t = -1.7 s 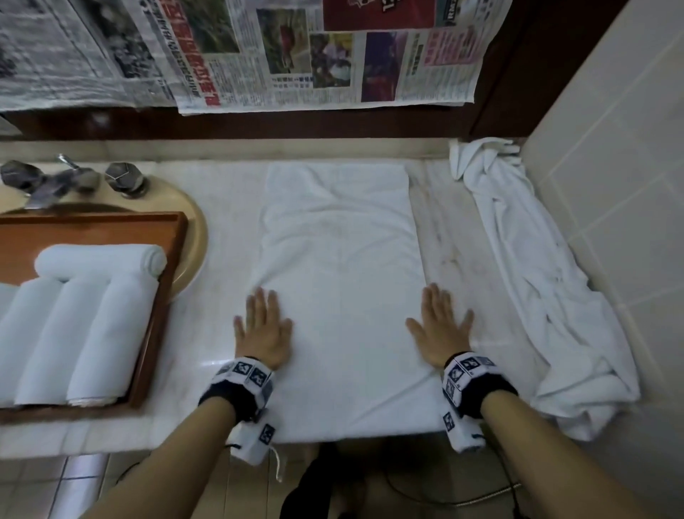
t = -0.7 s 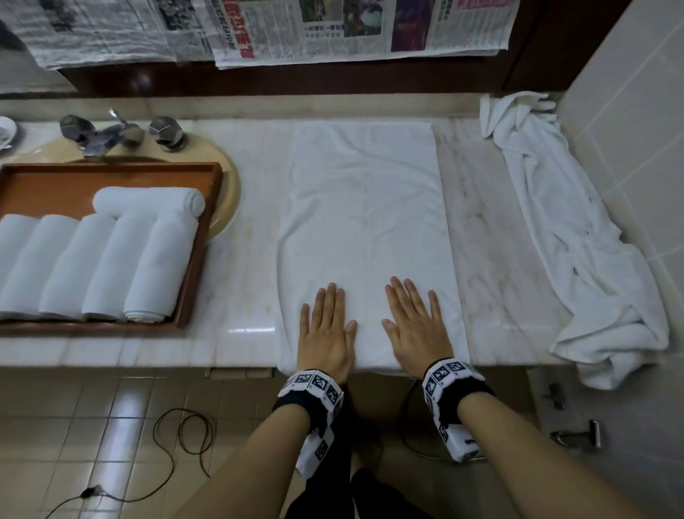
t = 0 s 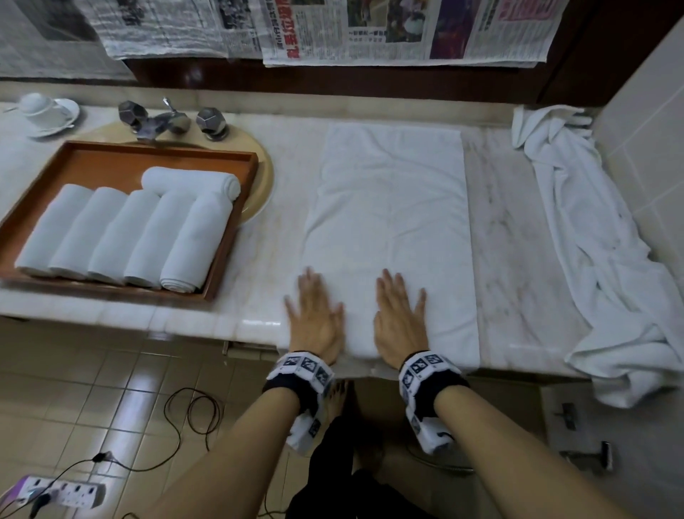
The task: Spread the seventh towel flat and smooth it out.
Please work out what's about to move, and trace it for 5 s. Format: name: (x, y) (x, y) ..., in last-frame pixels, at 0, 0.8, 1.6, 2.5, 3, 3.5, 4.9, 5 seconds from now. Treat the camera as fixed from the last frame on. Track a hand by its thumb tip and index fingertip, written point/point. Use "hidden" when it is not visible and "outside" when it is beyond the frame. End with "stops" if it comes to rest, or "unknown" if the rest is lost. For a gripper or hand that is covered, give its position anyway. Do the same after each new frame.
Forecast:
white hand towel: (387, 240) (390, 240) (383, 236) (381, 252) (386, 242) (390, 239) (383, 245) (381, 242)
left hand: (346, 307)/(329, 279) (373, 262)/(355, 242) (384, 204)/(374, 193) (385, 209)/(380, 190) (389, 174)/(383, 165) (387, 159)/(388, 153) (329, 184)/(315, 168) (364, 205)/(357, 186)
right hand: (378, 313)/(381, 281) (424, 274)/(437, 249) (411, 224)/(421, 203) (400, 218)/(406, 194) (397, 192)/(404, 169) (393, 176)/(395, 153) (439, 199)/(456, 178) (403, 228)/(407, 204)

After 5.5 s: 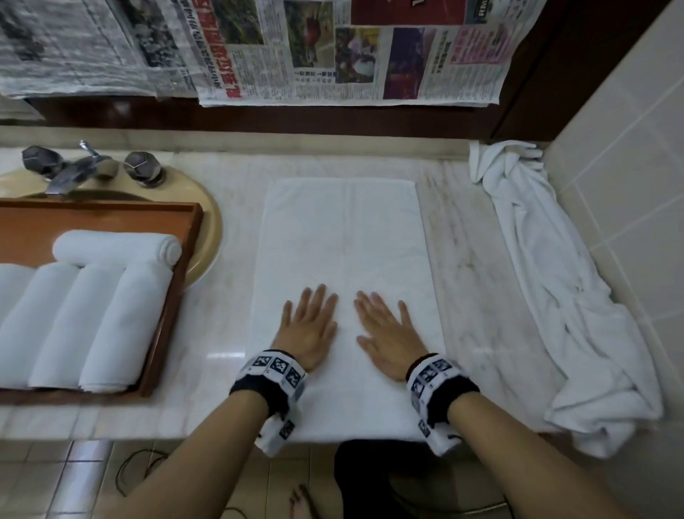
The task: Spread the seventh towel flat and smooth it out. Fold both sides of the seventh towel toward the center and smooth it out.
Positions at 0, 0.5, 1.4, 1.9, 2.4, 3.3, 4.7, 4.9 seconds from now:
white hand towel: (345, 317) (344, 320) (343, 316) (348, 296) (348, 294) (330, 287) (302, 298) (302, 295)
left hand: (332, 322)/(331, 292) (291, 347)/(284, 316) (339, 294)/(335, 270) (327, 227)/(324, 211) (299, 220)/(278, 199) (384, 250)/(372, 266) (259, 240)/(259, 251) (252, 242)/(255, 251)
right hand: (361, 336)/(359, 300) (388, 347)/(401, 316) (348, 304)/(349, 275) (363, 222)/(361, 203) (403, 186)/(404, 177) (357, 155)/(354, 159) (298, 180)/(295, 182) (296, 177)/(296, 179)

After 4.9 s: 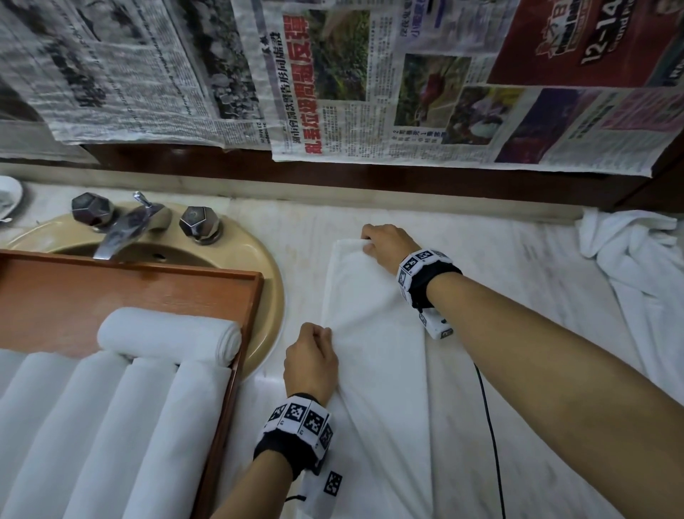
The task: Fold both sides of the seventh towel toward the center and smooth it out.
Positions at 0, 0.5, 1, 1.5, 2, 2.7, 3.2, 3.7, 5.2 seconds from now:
white hand towel: (377, 398) (377, 403) (375, 403) (373, 417) (385, 450) (369, 465) (372, 467) (370, 462) (371, 484)
left hand: (322, 328)/(323, 338) (321, 329)/(322, 343) (324, 331)/(323, 349) (326, 332)/(319, 351) (391, 483)/(397, 483) outside outside outside outside
right hand: (370, 242)/(370, 243) (357, 253)/(357, 234) (349, 310)/(333, 278) (406, 339)/(414, 301) (427, 466)/(417, 438) (424, 498)/(422, 431) (428, 497)/(424, 432) (429, 499)/(423, 432) outside

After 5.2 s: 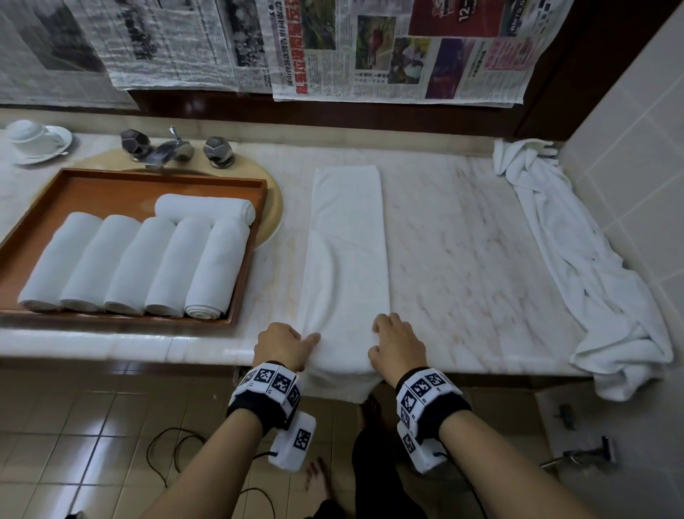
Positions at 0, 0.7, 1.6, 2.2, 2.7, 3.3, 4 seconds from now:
white hand towel: (347, 284) (347, 281) (348, 274) (352, 269) (350, 263) (355, 255) (365, 248)
left hand: (314, 333)/(306, 343) (319, 293)/(308, 302) (330, 236)/(314, 223) (326, 209)/(301, 206) (348, 189)/(331, 178) (345, 220)/(341, 202) (360, 208)/(361, 187)
right hand: (373, 342)/(370, 328) (361, 306)/(360, 275) (361, 253)/(370, 225) (369, 233)/(371, 211) (368, 243)/(372, 221) (374, 223)/(379, 202) (380, 214)/(376, 194)

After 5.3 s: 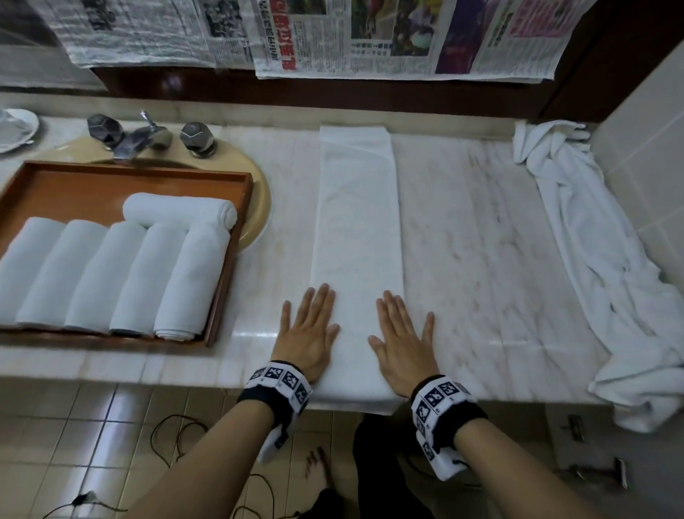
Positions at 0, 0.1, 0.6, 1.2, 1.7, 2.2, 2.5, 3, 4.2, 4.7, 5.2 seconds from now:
white hand towel: (358, 262) (357, 261) (352, 245) (352, 244) (351, 254) (354, 270) (356, 261) (357, 256) (354, 243) (354, 252) (353, 256)
left hand: (337, 324)/(332, 292) (330, 320)/(325, 288) (324, 260)/(321, 233) (350, 333)/(349, 298) (324, 356)/(321, 324) (318, 310)/(291, 286) (326, 283)/(306, 260) (347, 264)/(340, 236) (341, 329)/(341, 295) (316, 369)/(316, 360) (309, 364)/(310, 359)
right hand: (373, 335)/(380, 301) (376, 332)/(386, 298) (374, 273)/(379, 245) (351, 337)/(358, 302) (369, 347)/(376, 319) (375, 307)/(373, 288) (367, 293)/(367, 264) (370, 270)/(373, 242) (371, 334)/(371, 300) (372, 377)/(373, 368) (391, 365)/(389, 367)

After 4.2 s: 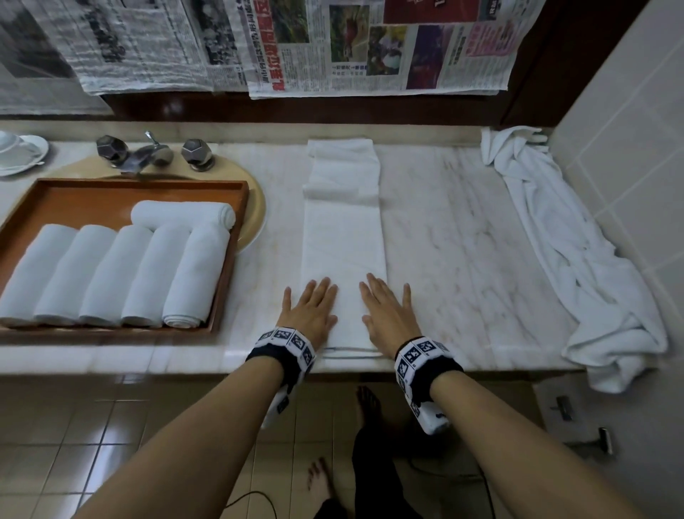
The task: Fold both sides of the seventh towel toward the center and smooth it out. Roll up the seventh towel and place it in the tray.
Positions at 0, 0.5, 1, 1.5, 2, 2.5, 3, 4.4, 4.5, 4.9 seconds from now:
white hand towel: (343, 235) (343, 242) (342, 244) (342, 244) (342, 243) (341, 244) (343, 244) (339, 249) stops
left hand: (335, 314)/(333, 285) (313, 350)/(313, 344) (307, 345)/(308, 342) (300, 330)/(306, 333) (320, 340)/(311, 340) (307, 335)/(311, 324) (306, 324)/(315, 322) (307, 358)/(314, 356) (318, 362)/(316, 359) (305, 367)/(314, 353)
right hand: (362, 316)/(361, 287) (365, 355)/(366, 348) (382, 343)/(381, 345) (386, 332)/(382, 335) (372, 375)/(374, 363) (378, 333)/(373, 333) (379, 338)/(375, 339) (362, 359)/(367, 359) (366, 367)/(367, 358) (377, 349)/(364, 339)

